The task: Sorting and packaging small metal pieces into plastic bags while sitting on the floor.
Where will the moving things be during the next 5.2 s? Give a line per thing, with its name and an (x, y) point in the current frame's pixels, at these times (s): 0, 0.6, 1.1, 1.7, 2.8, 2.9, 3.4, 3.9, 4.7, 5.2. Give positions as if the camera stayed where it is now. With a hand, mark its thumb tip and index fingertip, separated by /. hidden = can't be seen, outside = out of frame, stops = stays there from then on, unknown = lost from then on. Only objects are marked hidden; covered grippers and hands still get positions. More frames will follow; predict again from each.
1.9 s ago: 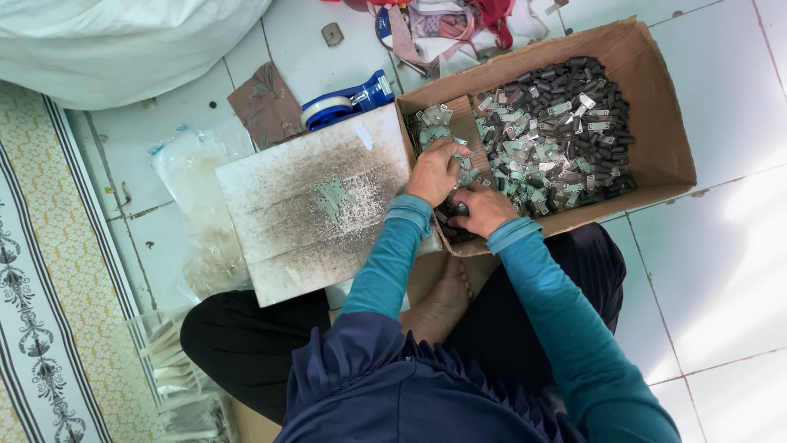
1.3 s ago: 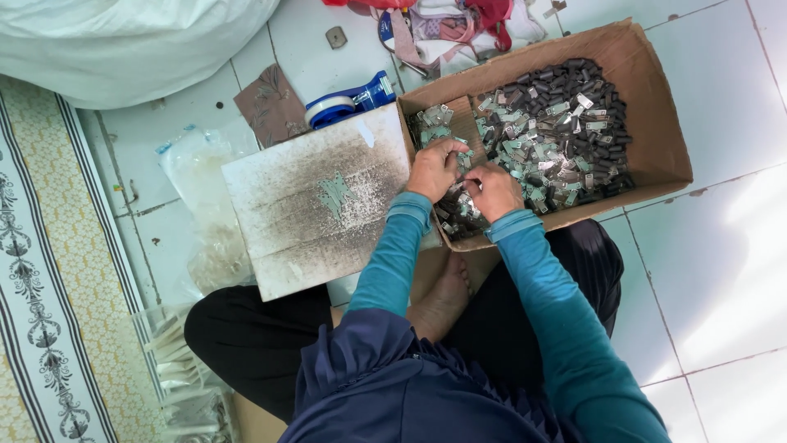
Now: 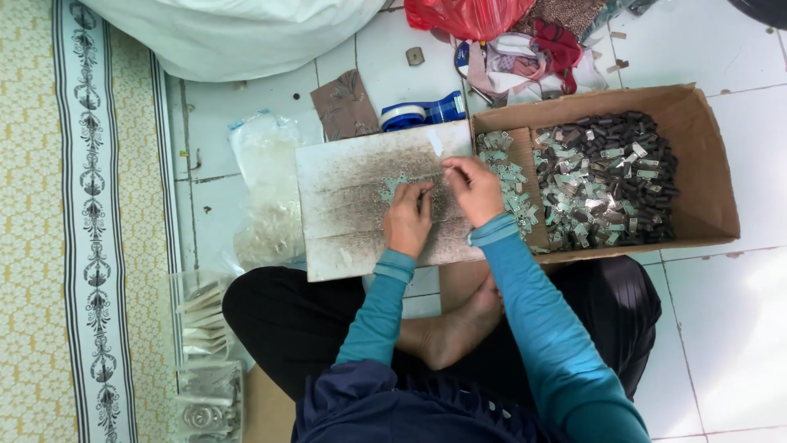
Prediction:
small flat metal piece: hidden hidden hidden hidden hidden hidden hidden (501, 172) (412, 184) hidden
left hand: (428, 194)/(432, 187) (485, 153)/(495, 150) (479, 154)/(491, 150) (463, 177)/(459, 168) (495, 160)/(502, 152) (493, 154)/(500, 149) (486, 148)/(495, 142) (499, 150)/(494, 145) (401, 177)/(391, 164) (496, 175)/(504, 164)
right hand: (447, 170)/(442, 162) (499, 166)/(496, 157) (489, 172)/(494, 166) (468, 186)/(467, 179) (495, 181)/(490, 169) (491, 183)/(487, 170) (499, 175)/(501, 176) (504, 171)/(504, 168) (413, 190)/(418, 186) (497, 185)/(499, 174)

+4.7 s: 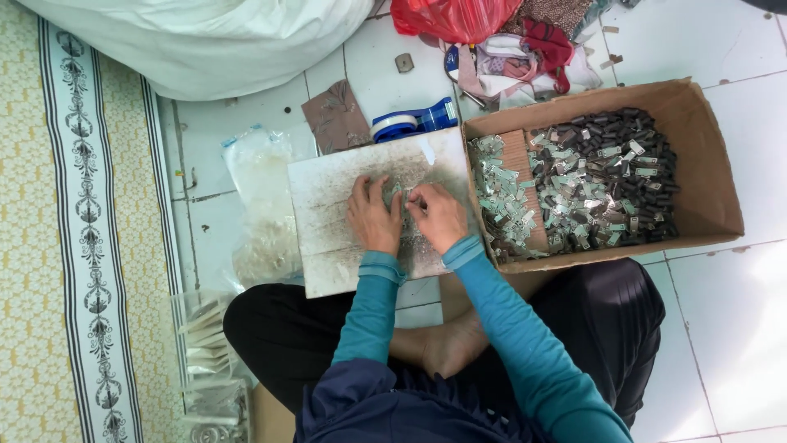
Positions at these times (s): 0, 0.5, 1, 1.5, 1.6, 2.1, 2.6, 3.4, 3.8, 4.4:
small flat metal piece: hidden hidden (511, 182) (419, 194) (401, 196) hidden hidden hidden hidden hidden
left hand: (396, 191)/(384, 179) (493, 181)/(500, 170) (487, 163)/(489, 153) (416, 188)/(416, 177) (393, 196)/(393, 185) (445, 174)/(447, 165) (484, 164)/(490, 157) (478, 164)/(487, 156) (475, 160)/(483, 152) (473, 178)/(479, 160)
right hand: (408, 203)/(413, 199) (494, 191)/(496, 180) (502, 186)/(504, 186) (427, 209)/(429, 203) (408, 214)/(412, 208) (476, 167)/(481, 162) (485, 192)/(482, 167) (495, 185)/(501, 177) (483, 180)/(492, 182) (489, 190)/(491, 186)

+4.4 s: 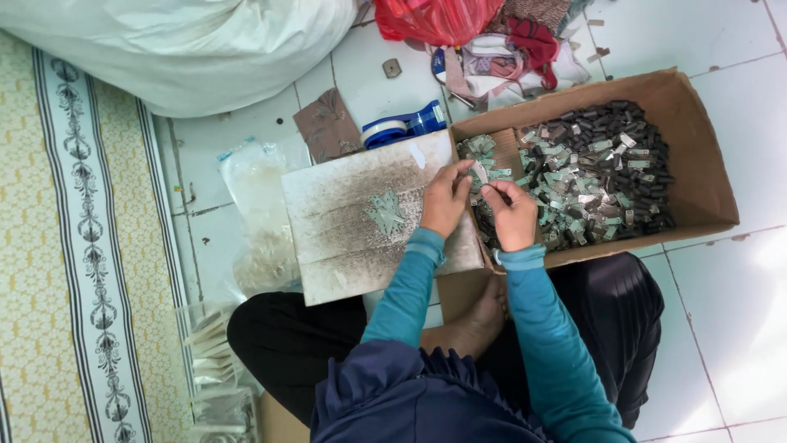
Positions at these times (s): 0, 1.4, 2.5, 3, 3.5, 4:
clear plastic bag: (264, 257) (264, 257) (205, 271) (248, 278) (267, 277) (297, 324)
left hand: (468, 177)/(473, 160) (247, 247)/(243, 233) (162, 259)/(170, 258) (155, 282)/(167, 270) (202, 292)/(208, 284) (265, 302)/(271, 291)
right hand: (485, 188)/(487, 185) (320, 245)/(316, 236) (323, 249)/(318, 240) (315, 303)/(311, 258) (344, 293)/(339, 279) (308, 278)/(308, 267)

